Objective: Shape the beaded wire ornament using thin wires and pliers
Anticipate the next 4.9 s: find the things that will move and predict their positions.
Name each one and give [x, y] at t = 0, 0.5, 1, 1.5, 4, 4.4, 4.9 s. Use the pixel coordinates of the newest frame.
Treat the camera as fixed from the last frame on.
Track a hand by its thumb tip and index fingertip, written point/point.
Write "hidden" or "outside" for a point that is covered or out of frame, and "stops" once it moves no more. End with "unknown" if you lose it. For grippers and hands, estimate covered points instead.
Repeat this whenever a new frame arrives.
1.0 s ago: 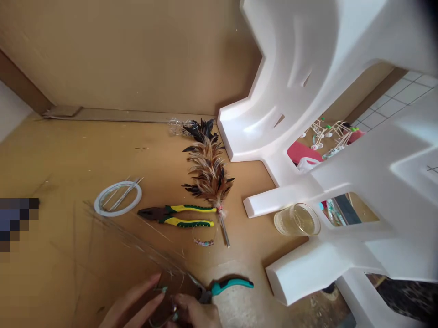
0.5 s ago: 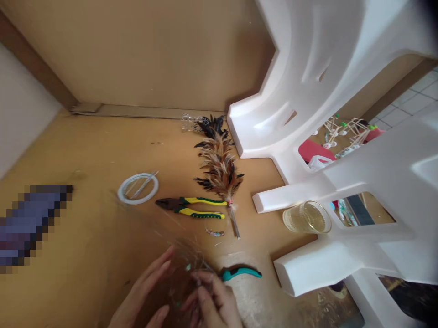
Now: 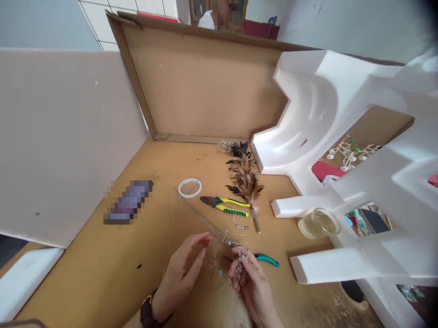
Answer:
beaded wire ornament: [226, 261] [220, 264] [221, 270] [225, 286] [191, 300] stops
left hand: [202, 253]/[207, 236] [209, 262]/[216, 244] [210, 265]/[220, 260] [213, 264]/[220, 248] unknown
right hand: [243, 255]/[234, 251] [237, 264]/[229, 257] [237, 256]/[230, 270] [238, 256]/[227, 272] [246, 263]/[246, 257] [248, 276]/[247, 277] [258, 261]/[254, 263]

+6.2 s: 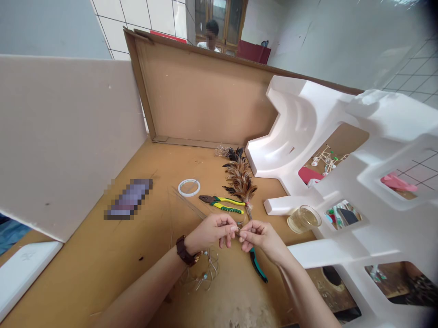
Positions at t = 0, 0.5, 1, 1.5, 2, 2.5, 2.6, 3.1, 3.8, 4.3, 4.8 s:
teal-handled needle-nose pliers: [252, 254] [252, 254] [252, 254] [252, 254] [251, 246] [257, 247] [261, 241] [269, 240] [268, 241] [280, 242] [271, 248]
left hand: [239, 228]/[235, 233] [240, 230]/[234, 235] [240, 230]/[237, 231] [239, 230]/[236, 232] [239, 230]/[235, 234] [238, 228]/[234, 231] [237, 227]/[233, 231] [236, 227]/[231, 231] [238, 227]/[233, 231] [235, 231]/[228, 235] [235, 223]/[223, 233]
right hand: [241, 234]/[242, 236] [242, 235]/[244, 238] [239, 237]/[241, 241] [239, 243]/[242, 246] [254, 259]/[256, 237] [266, 258]/[263, 249] [270, 254]/[265, 240] [281, 240]/[271, 230] [282, 242]/[272, 234] [299, 252]/[289, 247] [288, 245]/[273, 231]

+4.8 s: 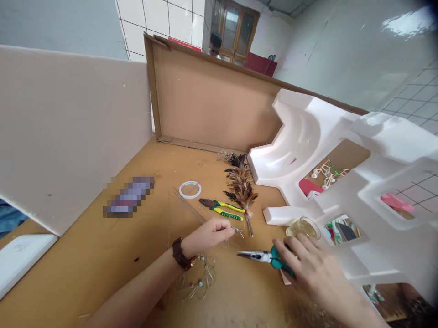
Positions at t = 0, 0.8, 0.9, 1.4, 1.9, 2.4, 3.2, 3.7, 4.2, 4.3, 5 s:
beaded wire ornament: [198, 277] [198, 277] [198, 277] [198, 277] [198, 277] [198, 277] [218, 243] [226, 246] [224, 247] [224, 250] [225, 255]
teal-handled needle-nose pliers: [272, 258] [264, 255] [265, 256] [254, 259] [245, 253] [257, 261] stops
short thin wire piece: [240, 233] [240, 236] [239, 234] [232, 229] [223, 241] [218, 244] [236, 231] [241, 229] [244, 242] [242, 245] [234, 247]
left hand: [237, 230]/[224, 239] [237, 234]/[225, 242] [236, 235]/[224, 242] [229, 229]/[220, 237] [222, 243]/[212, 250] [218, 246]/[213, 249] [223, 222]/[223, 230] [235, 227]/[236, 235] [235, 225]/[234, 233] [235, 225]/[235, 233] [236, 227]/[233, 237]
right hand: [289, 257]/[275, 241] [282, 258]/[265, 244] [281, 265]/[267, 254] [264, 270]/[261, 263] [248, 256]/[245, 244] [221, 244]/[216, 250] [240, 229]/[237, 225] [243, 228]/[241, 225] [252, 249]/[247, 241] [249, 253]/[243, 245] [241, 256]/[232, 249]

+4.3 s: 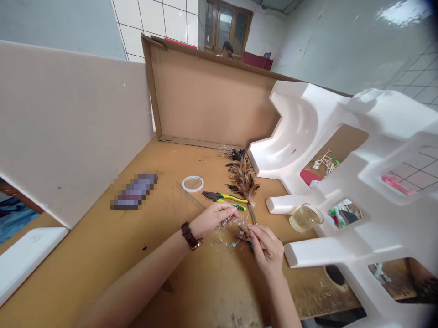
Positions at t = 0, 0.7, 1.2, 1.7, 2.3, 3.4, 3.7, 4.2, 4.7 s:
beaded wire ornament: [229, 232] [229, 237] [233, 239] [239, 245] [232, 234] [242, 244] stops
left hand: [238, 209]/[239, 218] [240, 210]/[237, 221] [242, 222]/[244, 219] [242, 233]/[246, 232] [234, 213]/[233, 216] [238, 227]/[241, 234] [237, 231]/[237, 236] [237, 236]/[237, 240] [238, 230]/[236, 237]
right hand: [254, 235]/[248, 227] [246, 239]/[237, 232] [251, 235]/[245, 236] [243, 233]/[239, 237] [232, 245]/[230, 232] [243, 236]/[242, 236] [244, 238]/[242, 237] [245, 240]/[242, 235] [249, 234]/[244, 232]

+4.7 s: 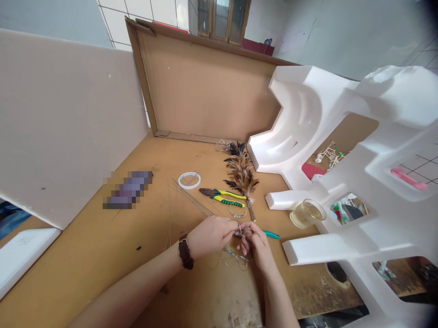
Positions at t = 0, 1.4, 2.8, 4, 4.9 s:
beaded wire ornament: [236, 248] [237, 246] [232, 244] [225, 249] [222, 253]
teal-handled needle-nose pliers: [264, 237] [264, 237] [264, 237] [271, 233] [271, 258]
left hand: [234, 229]/[232, 236] [232, 236]/[234, 238] [239, 222]/[243, 228] [229, 218]/[235, 225] [232, 227]/[237, 239]
right hand: [246, 233]/[240, 230] [242, 238]/[240, 234] [244, 231]/[244, 234] [278, 242]/[269, 231] [293, 275]/[277, 255]

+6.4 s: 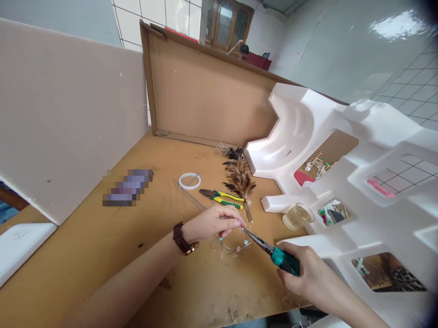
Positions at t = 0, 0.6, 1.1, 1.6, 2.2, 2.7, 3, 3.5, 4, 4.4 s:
beaded wire ornament: [231, 241] [232, 245] [234, 249] [233, 252] [238, 249] [240, 245] [240, 244] [242, 246] [248, 239] [245, 237]
teal-handled needle-nose pliers: [276, 255] [275, 258] [279, 261] [279, 261] [280, 264] [282, 263] [286, 261] [275, 256] stops
left hand: [243, 223]/[246, 230] [243, 228]/[243, 232] [245, 229]/[244, 239] [245, 232]/[244, 242] [246, 228]/[245, 233] [247, 220]/[244, 220] [246, 220]/[242, 222] [249, 226]/[248, 227] [251, 231]/[249, 237] [251, 229]/[246, 239]
right hand: [285, 269]/[282, 269] [286, 275]/[281, 272] [296, 280]/[288, 268] [297, 280]/[290, 273] [293, 280]/[290, 281] [288, 277]/[284, 276] [293, 277]/[285, 262] [284, 270]/[276, 258] [287, 272]/[281, 255] [287, 268]/[282, 248]

